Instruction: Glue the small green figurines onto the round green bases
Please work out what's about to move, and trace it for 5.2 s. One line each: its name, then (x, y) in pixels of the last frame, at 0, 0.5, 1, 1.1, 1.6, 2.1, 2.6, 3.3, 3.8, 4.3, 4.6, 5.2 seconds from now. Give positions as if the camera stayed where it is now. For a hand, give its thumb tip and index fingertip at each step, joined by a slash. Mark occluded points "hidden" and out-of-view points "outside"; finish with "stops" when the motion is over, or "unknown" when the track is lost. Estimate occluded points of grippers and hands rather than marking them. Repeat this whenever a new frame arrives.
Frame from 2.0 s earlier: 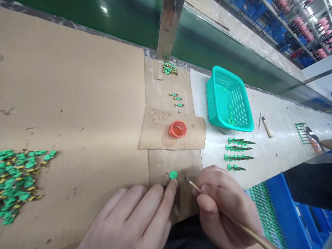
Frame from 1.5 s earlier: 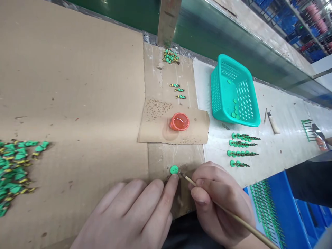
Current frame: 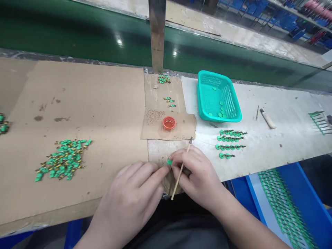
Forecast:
wooden glue applicator stick: (182, 168) (199, 178) (203, 181) (203, 192) (206, 197) (217, 159) (225, 145) (215, 153) (225, 168) (205, 154) (202, 151) (199, 146)
small green and gold figurine: hidden (157, 179) (179, 177) (181, 180) (185, 186) (173, 165) (175, 165) (174, 165) (175, 165) stops
left hand: (157, 178)/(168, 170) (149, 180)/(152, 177) (183, 181)/(173, 175) (185, 186)/(177, 182) (187, 191)/(181, 184) (168, 166)/(171, 166) (171, 167)/(176, 166) (171, 168)/(175, 167) (172, 168)/(174, 167) (174, 168)/(177, 167) (174, 168)/(177, 168) (172, 167)/(176, 167)
right hand: (176, 164)/(173, 171) (198, 173)/(185, 166) (189, 179)/(179, 175) (184, 186)/(179, 188) (183, 193)/(185, 197) (210, 153)/(212, 141) (220, 149)/(215, 154) (211, 160)/(208, 166) (218, 173)/(212, 178) (197, 165)/(192, 172) (194, 163)/(192, 171) (187, 160)/(191, 170)

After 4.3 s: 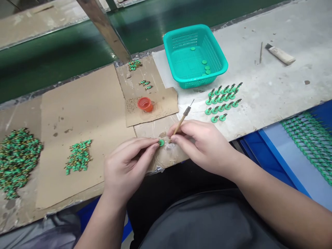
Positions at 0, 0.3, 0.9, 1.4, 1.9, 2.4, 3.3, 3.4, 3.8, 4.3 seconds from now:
wooden glue applicator stick: (181, 122) (176, 120) (170, 116) (165, 121) (152, 122) (169, 127) (191, 118) (192, 121) (189, 126) (188, 128)
round green base: (161, 142) (161, 142) (161, 142) (161, 142) hidden hidden (159, 143) (156, 143) (153, 180) (174, 213)
small green and gold figurine: (159, 143) (159, 143) (160, 144) (160, 144) hidden hidden (155, 144) (150, 143) (140, 176) (164, 226)
left hand: (156, 145)/(160, 143) (156, 145)/(160, 145) (155, 145)/(159, 144) (154, 145)/(159, 143) (154, 145)/(158, 143) (155, 145)/(159, 144) (152, 144)/(155, 144) (146, 144)/(150, 143) (144, 172)/(144, 170) unknown
right hand: (173, 136)/(170, 144) (170, 135)/(170, 143) (160, 134)/(168, 142) (158, 134)/(164, 144) (156, 134)/(163, 143) (158, 139)/(160, 147) (175, 130)/(179, 136) (178, 131)/(183, 137) (177, 136)/(183, 143) (176, 140)/(184, 147)

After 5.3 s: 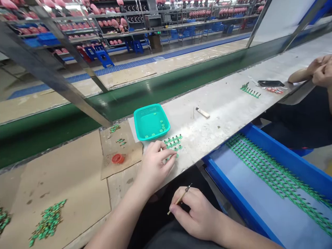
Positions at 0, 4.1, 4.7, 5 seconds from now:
wooden glue applicator stick: (179, 199) (150, 163) (148, 186) (143, 195)
round green base: hidden (138, 169) (137, 188) (133, 194)
left hand: (171, 154)/(175, 155) (103, 227)/(113, 236) (94, 236)/(103, 246) (93, 237)/(104, 247)
right hand: (172, 206)/(173, 214) (142, 165)/(136, 169) (141, 191)/(135, 189) (134, 197)/(135, 195)

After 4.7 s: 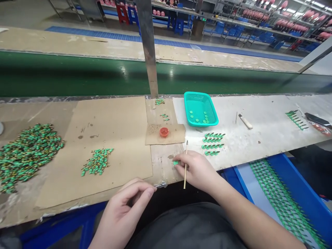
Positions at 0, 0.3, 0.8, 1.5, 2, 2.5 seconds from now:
wooden glue applicator stick: (186, 165) (181, 170) (190, 173) (192, 172) (193, 187) (192, 183)
left hand: (153, 187)/(152, 199) (151, 188)/(153, 200) (73, 153)/(67, 156) (89, 144)/(86, 151) (163, 187)/(161, 180) (163, 180)/(161, 180)
right hand: (177, 166)/(173, 162) (172, 169)/(173, 168) (177, 170)/(176, 173) (179, 168)/(178, 174) (166, 186)/(169, 192) (170, 171)/(168, 185)

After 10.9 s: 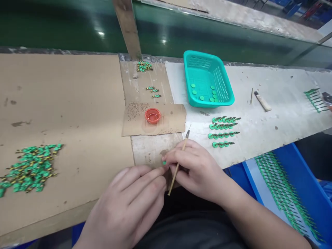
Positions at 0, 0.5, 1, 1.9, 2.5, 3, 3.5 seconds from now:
wooden glue applicator stick: (179, 162) (196, 164) (204, 149) (203, 146) (202, 148) (202, 148) (198, 145)
small green and gold figurine: hidden (148, 174) (163, 167) (167, 164) stops
left hand: (157, 186)/(167, 185) (149, 175)/(141, 172) (163, 169)/(156, 167) (165, 166)/(166, 167) (165, 167)/(166, 168) (165, 169)/(166, 170) (162, 169)/(167, 170)
right hand: (176, 164)/(166, 171) (193, 169)/(177, 164) (196, 155)/(199, 144) (197, 154)/(197, 159) (197, 155)/(197, 161) (196, 158)/(197, 165) (190, 154)/(196, 163)

